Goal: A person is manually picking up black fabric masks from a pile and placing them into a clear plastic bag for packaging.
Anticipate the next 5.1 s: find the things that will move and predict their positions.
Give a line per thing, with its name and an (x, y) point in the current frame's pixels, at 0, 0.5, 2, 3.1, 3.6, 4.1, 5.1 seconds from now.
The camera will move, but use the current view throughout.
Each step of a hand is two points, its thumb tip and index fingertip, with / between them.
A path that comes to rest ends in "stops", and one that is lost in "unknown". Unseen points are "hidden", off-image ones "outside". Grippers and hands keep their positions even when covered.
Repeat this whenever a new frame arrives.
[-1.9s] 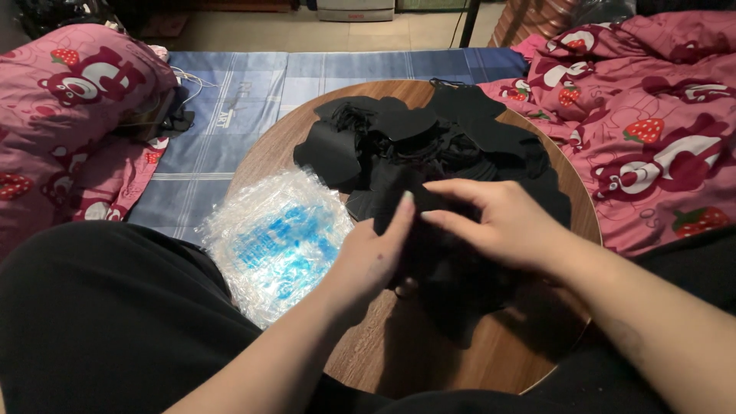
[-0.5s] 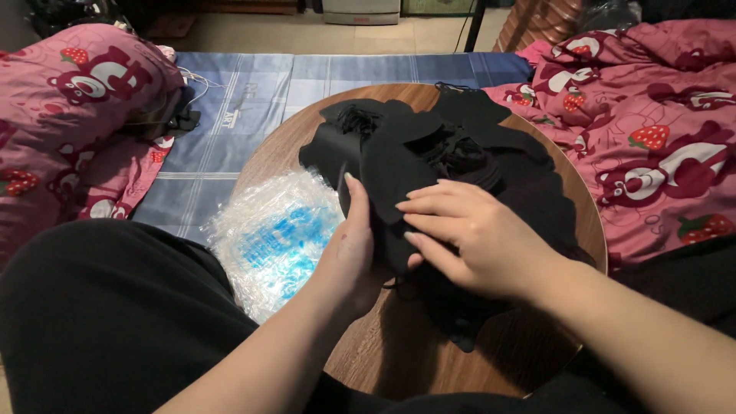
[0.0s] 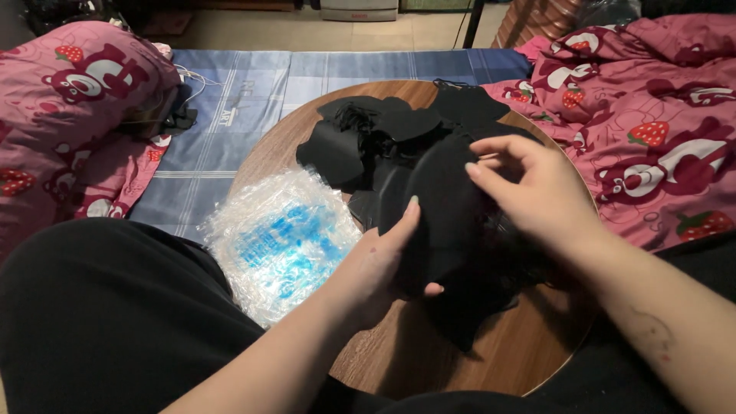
stack of black fabric masks: (400, 219) (428, 229) (405, 213) (361, 201) (401, 212) (384, 218) (430, 231)
black fabric mask: hidden hidden hidden (487, 121) (455, 246) (445, 186) hidden
left hand: (420, 197)/(443, 216) (431, 201)/(451, 221) (366, 168)/(394, 217) (333, 171)/(376, 202) (413, 198)/(416, 233) (394, 182)/(407, 223) (442, 207)/(439, 235)
right hand: (473, 168)/(474, 146) (442, 195)/(433, 181) (448, 193)/(444, 176) (497, 77)/(505, 28) (443, 221)/(442, 174) (472, 168)/(477, 149) (443, 198)/(431, 181)

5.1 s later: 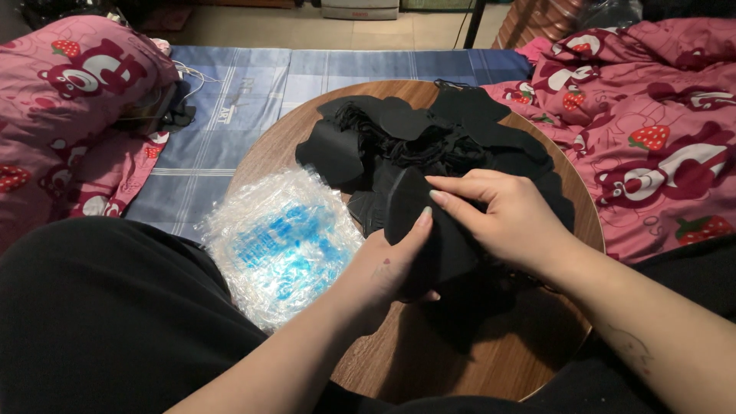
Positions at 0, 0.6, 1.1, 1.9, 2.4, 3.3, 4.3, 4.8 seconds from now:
stack of black fabric masks: (428, 230) (426, 216) (424, 217) (423, 216) (423, 217) (380, 199) (394, 217) (427, 227)
black fabric mask: hidden hidden hidden hidden hidden (417, 130) (449, 199) hidden
left hand: (439, 205)/(436, 234) (423, 246)/(422, 234) (428, 239)/(425, 239) (428, 234)/(421, 242) (429, 233)/(422, 243) (385, 172)/(399, 213) (386, 182)/(430, 201) (430, 202)/(447, 208)
right hand: (441, 196)/(429, 179) (405, 202)/(413, 176) (411, 204)/(412, 177) (412, 205)/(410, 174) (412, 206)/(410, 175) (404, 163)/(414, 143) (465, 173)/(467, 110) (431, 195)/(423, 171)

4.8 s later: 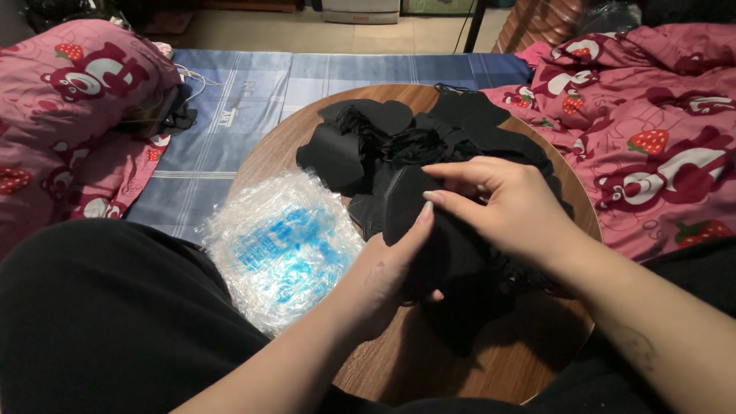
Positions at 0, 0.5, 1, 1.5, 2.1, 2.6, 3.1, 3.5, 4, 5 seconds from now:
stack of black fabric masks: (428, 230) (429, 230) (415, 220) (404, 215) (408, 216) (397, 214) (362, 209) (387, 212) (421, 223) (424, 228)
black fabric mask: hidden hidden hidden hidden (511, 156) (509, 163) (403, 186) (440, 199) hidden hidden
left hand: (431, 205)/(448, 211) (434, 219)/(444, 233) (432, 222)/(438, 249) (371, 177)/(394, 226) (391, 178)/(396, 218) (368, 180)/(410, 207) (377, 188)/(412, 214) (412, 200)/(426, 208) (414, 196)/(435, 215) (441, 207)/(430, 228)
right hand: (432, 198)/(424, 174) (430, 196)/(421, 162) (409, 236)/(389, 187) (464, 192)/(456, 161) (471, 172)/(488, 153) (478, 141)/(484, 109) (401, 268)/(397, 237) (460, 181)/(466, 156) (444, 188)/(436, 178) (441, 195)/(429, 184)

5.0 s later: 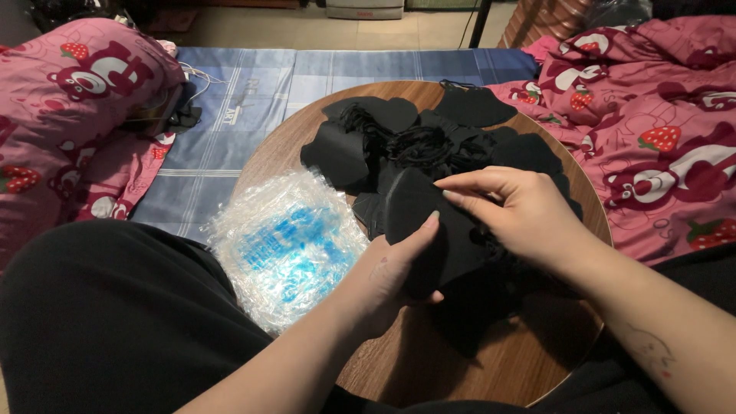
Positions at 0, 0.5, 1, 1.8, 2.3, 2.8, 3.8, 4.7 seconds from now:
stack of black fabric masks: (431, 230) (436, 221) (431, 221) (430, 224) (430, 224) (436, 230) (464, 210) (428, 247)
clear plastic bag: hidden hidden hidden hidden hidden (289, 246) (289, 246) (331, 200)
left hand: (449, 210)/(437, 229) (428, 254)/(430, 235) (438, 248)/(432, 245) (441, 241)/(432, 246) (442, 242)/(432, 248) (443, 221)/(438, 250) (395, 220)/(364, 234) (309, 210)/(301, 202)
right hand: (449, 197)/(437, 185) (414, 202)/(427, 173) (410, 205)/(416, 180) (412, 206)/(417, 179) (411, 208)/(416, 181) (438, 199)/(426, 189) (471, 181)/(457, 182) (436, 219)/(415, 203)

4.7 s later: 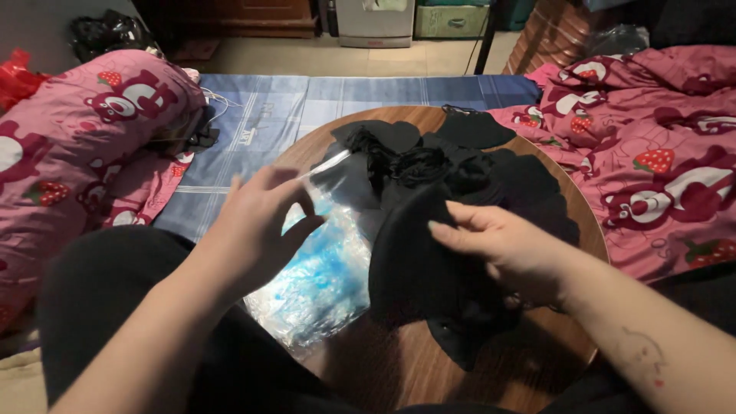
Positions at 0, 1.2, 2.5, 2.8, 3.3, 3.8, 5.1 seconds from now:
stack of black fabric masks: (423, 259) (419, 259) (420, 265) (425, 263) (442, 269) (448, 279) (422, 260)
clear plastic bag: (333, 213) (364, 157) (373, 198) (373, 181) (392, 192) (401, 204) (440, 244)
left hand: (313, 222)/(307, 215) (338, 189)/(357, 165) (386, 229)/(405, 216) (386, 226)/(406, 194) (416, 261)/(442, 224) (431, 265)/(452, 229) (392, 215)/(389, 245)
right hand: (430, 232)/(412, 218) (443, 241)/(422, 223) (423, 246)/(407, 233) (426, 231)/(412, 225) (445, 212)/(441, 215) (430, 220)/(421, 219) (414, 246)/(416, 240)

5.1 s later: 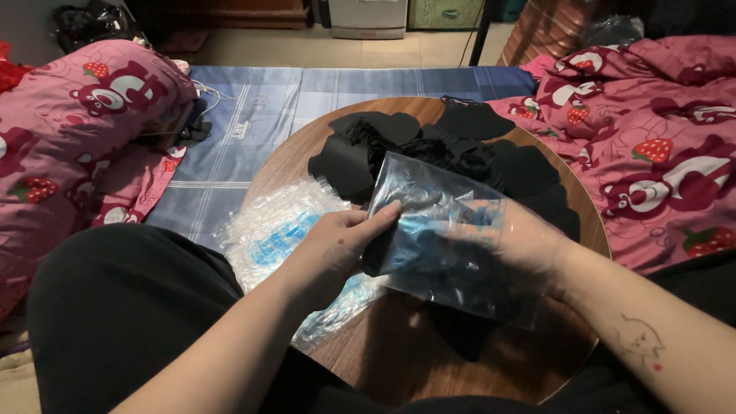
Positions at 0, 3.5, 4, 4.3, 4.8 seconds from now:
left hand: (400, 207)/(396, 238) (417, 255)/(412, 268) (421, 255)/(408, 262) (423, 250)/(408, 262) (358, 227)/(329, 202)

